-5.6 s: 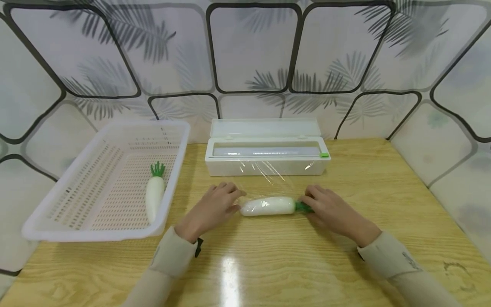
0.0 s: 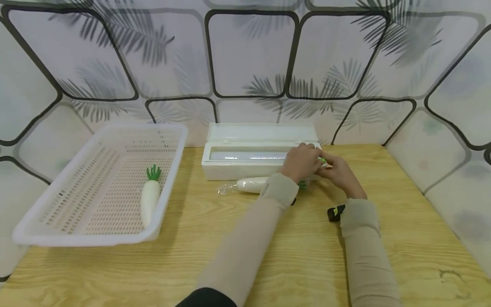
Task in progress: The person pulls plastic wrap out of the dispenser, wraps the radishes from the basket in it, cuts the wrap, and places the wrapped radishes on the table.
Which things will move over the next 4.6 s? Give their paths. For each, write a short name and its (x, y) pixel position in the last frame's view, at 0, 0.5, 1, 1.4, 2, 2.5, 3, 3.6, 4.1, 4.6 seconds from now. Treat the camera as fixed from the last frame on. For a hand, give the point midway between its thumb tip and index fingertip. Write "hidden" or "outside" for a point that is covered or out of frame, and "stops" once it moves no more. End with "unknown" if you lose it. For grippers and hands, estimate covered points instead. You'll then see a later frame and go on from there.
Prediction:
white radish with green leaves: (259, 185) (259, 185) (259, 185) (259, 185) (259, 185) (259, 185) (259, 185) (259, 185) (259, 185) (269, 186)
green slide cutter: (322, 161) (319, 161) (315, 161) (286, 160) (227, 159) (215, 160) (209, 160) stops
clear plastic wrap sheet: (253, 180) (253, 180) (253, 180) (253, 180) (253, 180) (253, 180) (253, 180) (253, 180) (267, 180) (267, 180)
left hand: (322, 160) (322, 160) (314, 161) (285, 161) (228, 161) (214, 160) (208, 159) (223, 166) (230, 181) (237, 186)
right hand: (314, 159) (315, 159) (313, 158) (313, 158) (313, 158) (314, 158) (314, 158) (315, 161) (307, 180) (296, 184)

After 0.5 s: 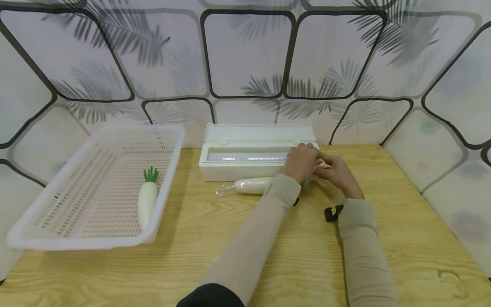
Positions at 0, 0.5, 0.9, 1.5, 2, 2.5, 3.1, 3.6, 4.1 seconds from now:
green slide cutter: (317, 161) (313, 161) (284, 160) (225, 160) (212, 161) (206, 161) stops
clear plastic wrap sheet: (253, 181) (253, 181) (253, 181) (253, 181) (253, 181) (253, 181) (253, 181) (264, 182) (264, 181)
left hand: (320, 160) (312, 161) (283, 162) (226, 162) (212, 161) (205, 160) (221, 166) (228, 182) (235, 186)
right hand: (313, 159) (311, 158) (311, 158) (311, 158) (312, 158) (312, 158) (313, 161) (305, 180) (294, 185)

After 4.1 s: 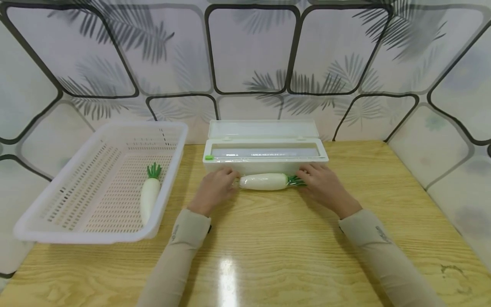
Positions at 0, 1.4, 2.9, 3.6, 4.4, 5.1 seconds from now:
left hand: (238, 183) (240, 187) (219, 158) (219, 159) (218, 160) (221, 173)
right hand: (297, 181) (301, 186) (316, 160) (314, 160) (315, 163) (317, 170)

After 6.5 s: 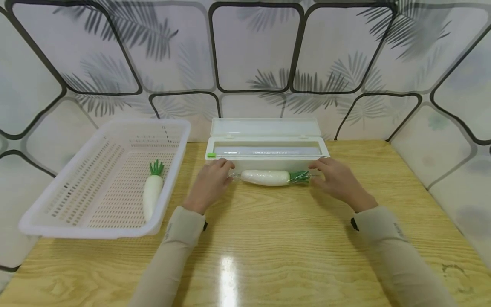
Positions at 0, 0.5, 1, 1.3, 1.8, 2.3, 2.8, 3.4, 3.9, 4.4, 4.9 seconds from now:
white radish with green leaves: (271, 177) (271, 178) (270, 186) stops
clear plastic wrap sheet: (270, 177) (270, 178) (270, 186) stops
left hand: (233, 174) (236, 176) (234, 181) (236, 184) (236, 189) (234, 185) (234, 185) (232, 184) (237, 181) (243, 187) (243, 190)
right hand: (309, 175) (309, 178) (306, 186) (307, 180) (306, 185) (307, 183) (308, 187) (308, 190) (308, 191) (307, 188) (306, 186)

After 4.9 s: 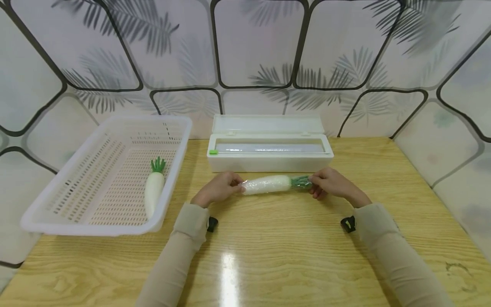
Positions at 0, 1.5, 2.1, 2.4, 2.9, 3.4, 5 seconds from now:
white radish with green leaves: (272, 183) (298, 191) (320, 190) (326, 189) (336, 186) (354, 178) hidden
clear plastic wrap sheet: (272, 183) (296, 191) (317, 191) (322, 189) (335, 187) (357, 180) hidden
left hand: (245, 188) (277, 198) (308, 201) (314, 201) (299, 198) (285, 198) (278, 200)
right hand: (309, 184) (323, 177) (335, 169) (336, 169) (346, 162) (361, 158) unknown

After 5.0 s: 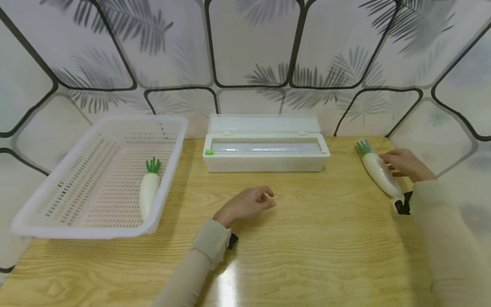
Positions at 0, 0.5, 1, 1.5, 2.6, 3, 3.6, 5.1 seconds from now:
left hand: (275, 200) (266, 191) (256, 181) (234, 165) (223, 154) (223, 154) (222, 150) (220, 140)

